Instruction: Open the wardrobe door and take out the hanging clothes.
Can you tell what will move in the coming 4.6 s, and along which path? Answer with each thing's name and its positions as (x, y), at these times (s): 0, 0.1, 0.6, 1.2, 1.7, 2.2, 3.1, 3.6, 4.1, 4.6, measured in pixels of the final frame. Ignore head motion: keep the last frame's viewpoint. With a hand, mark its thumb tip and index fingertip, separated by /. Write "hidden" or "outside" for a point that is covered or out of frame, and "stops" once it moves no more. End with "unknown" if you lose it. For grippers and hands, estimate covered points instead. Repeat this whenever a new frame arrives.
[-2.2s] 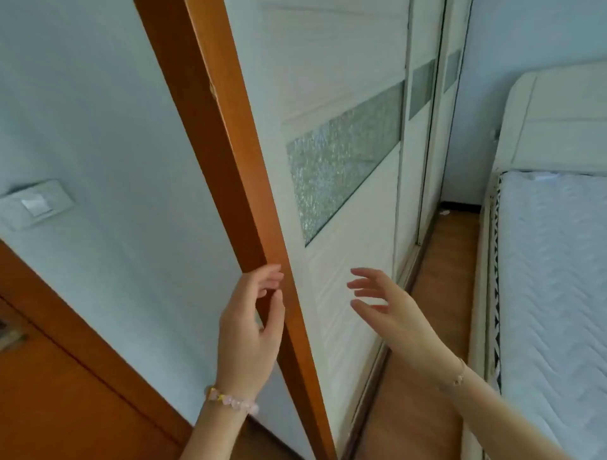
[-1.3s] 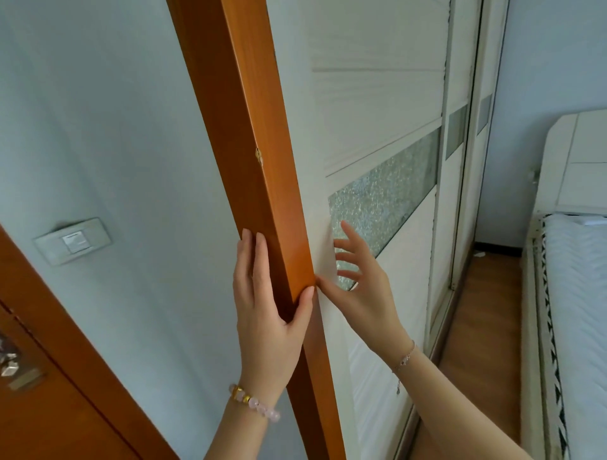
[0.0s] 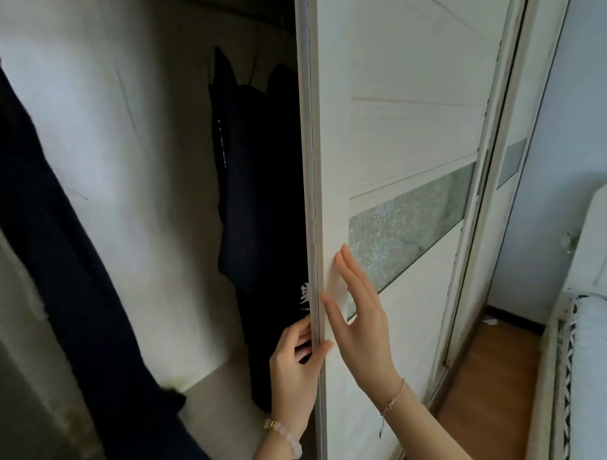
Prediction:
white sliding wardrobe door: (403, 232) (415, 226) (447, 191) (458, 183) (492, 11) stops
navy shorts on purple hanger: (287, 228) (287, 228) (287, 228) (287, 228) (287, 228) (259, 175) (255, 165) (287, 374) outside hidden
gray T-shirt on blue hanger: hidden hidden (339, 193) (339, 193) (339, 193) (300, 161) (335, 151) (373, 315) (380, 445) outside
left hand: (331, 344)/(321, 318) (349, 330)/(337, 306) (406, 281)/(391, 265) (421, 267)/(407, 255) (328, 114)/(331, 96) (287, 65)/(292, 75) (280, 66)/(293, 44) (339, 306)/(325, 280) outside unknown
right hand: (323, 294)/(334, 253) (339, 284)/(350, 246) (394, 243)/(404, 213) (412, 228)/(420, 202) (346, 115)/(348, 89) (283, 74)/(278, 78) (325, 77)/(314, 56) (361, 277)/(342, 271) outside unknown

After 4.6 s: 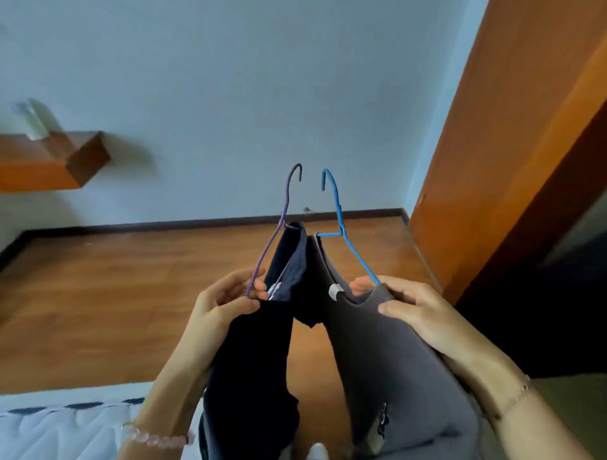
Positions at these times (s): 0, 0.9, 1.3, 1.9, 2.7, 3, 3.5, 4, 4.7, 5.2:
navy shorts on purple hanger: (254, 370) (188, 262) (162, 266) (44, 275) outside outside outside outside outside outside
gray T-shirt on blue hanger: (394, 379) (261, 206) (207, 193) (80, 198) outside outside outside outside outside outside
left hand: (259, 309)/(271, 275) (185, 195)/(166, 190) (136, 200)/(118, 190) outside outside outside outside outside outside outside
right hand: (378, 308)/(351, 288) (237, 170)/(227, 166) (176, 160)/(165, 157) (28, 166)/(14, 166) outside outside outside outside outside outside

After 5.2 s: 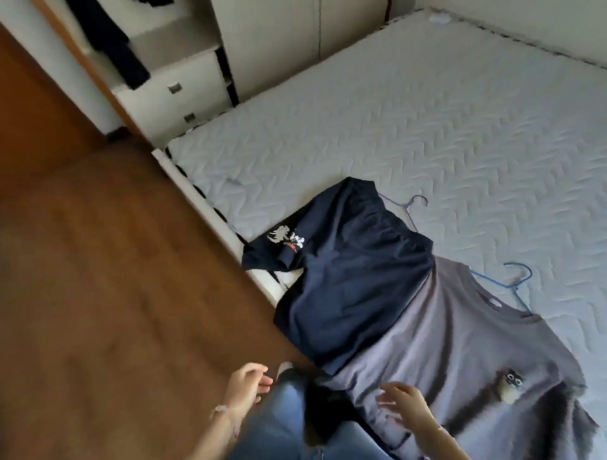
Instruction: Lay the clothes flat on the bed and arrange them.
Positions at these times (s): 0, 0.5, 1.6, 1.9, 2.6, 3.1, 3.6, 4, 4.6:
black trousers on purple hanger: (109, 38) (109, 38) (109, 38) (109, 38) (109, 38) (109, 38) outside outside outside
left hand: (260, 374)/(270, 376) (154, 436)/(158, 441) unknown
right hand: (383, 396)/(378, 400) (242, 300)/(235, 306) unknown

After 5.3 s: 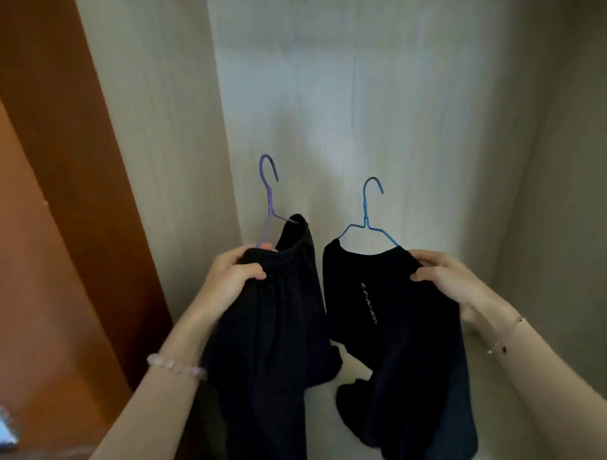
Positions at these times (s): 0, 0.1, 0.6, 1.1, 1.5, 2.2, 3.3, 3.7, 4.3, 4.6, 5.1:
black trousers on purple hanger: (266, 351) (263, 388) outside outside outside hidden hidden hidden hidden hidden hidden
black Li-Ning T-shirt on blue hanger: (403, 346) (403, 377) outside outside outside outside hidden hidden hidden hidden hidden
left hand: (261, 279)/(276, 251) (261, 312)/(276, 284) outside/(281, 458) outside unknown
right hand: (416, 285)/(391, 265) (412, 312)/(388, 290) (386, 434)/(365, 413) outside outside unknown

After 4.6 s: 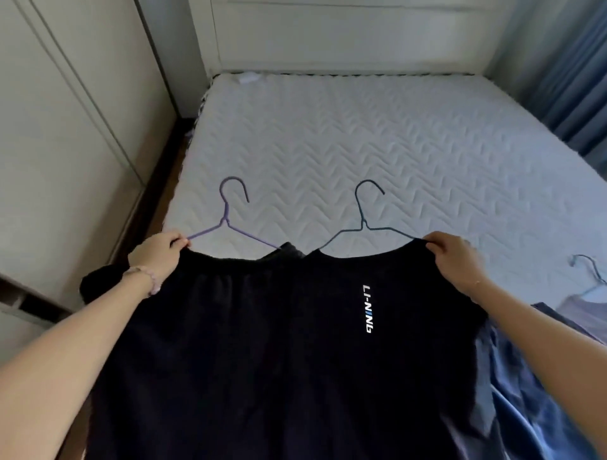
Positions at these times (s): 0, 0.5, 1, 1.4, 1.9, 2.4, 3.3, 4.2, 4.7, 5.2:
black trousers on purple hanger: (194, 360) (222, 365) (210, 391) (210, 391) (205, 395) (191, 414) (182, 404) stops
black Li-Ning T-shirt on blue hanger: (384, 365) (387, 377) (380, 424) (380, 424) (380, 424) (380, 424) (380, 424) (380, 442) (369, 437) (381, 450)
left hand: (180, 234)/(189, 246) (196, 278)/(197, 268) (130, 459)/(140, 439) outside outside outside outside outside outside outside/(287, 450)
right hand: (432, 245)/(421, 243) (363, 286)/(362, 270) (296, 392)/(287, 391) outside outside outside outside outside outside (485, 418)/(484, 401)

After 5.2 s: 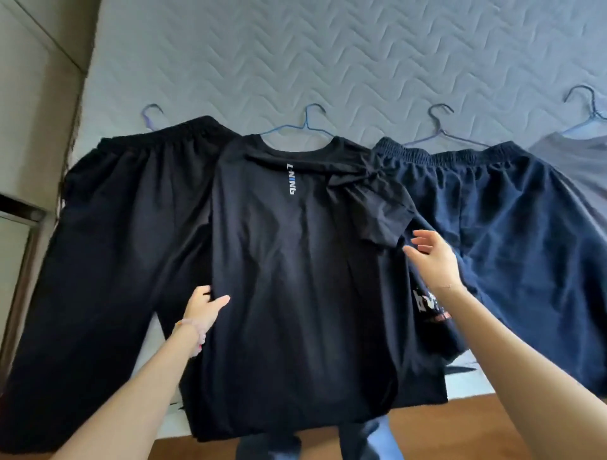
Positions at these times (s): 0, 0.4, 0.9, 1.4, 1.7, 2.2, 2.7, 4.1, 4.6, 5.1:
black Li-Ning T-shirt on blue hanger: (308, 285) (311, 257) (304, 237) (294, 200) (294, 211) (295, 206) (334, 201) (313, 195) (295, 215) (300, 213)
left hand: (231, 296)/(218, 288) (222, 200)/(203, 204) (236, 147)/(233, 154) (217, 97)/(216, 94) (223, 113)/(215, 106) (223, 137)/(210, 134) (298, 180)/(299, 163) (192, 145)/(196, 149) (148, 173)/(144, 166) (239, 111)/(234, 117)
right hand: (403, 245)/(409, 233) (365, 161)/(371, 148) (360, 145)/(359, 146) (350, 71)/(350, 69) (364, 102)/(362, 89) (399, 141)/(397, 138) (342, 139)/(337, 131) (302, 75)/(302, 77) (298, 93)/(287, 79) (361, 118)/(360, 117)

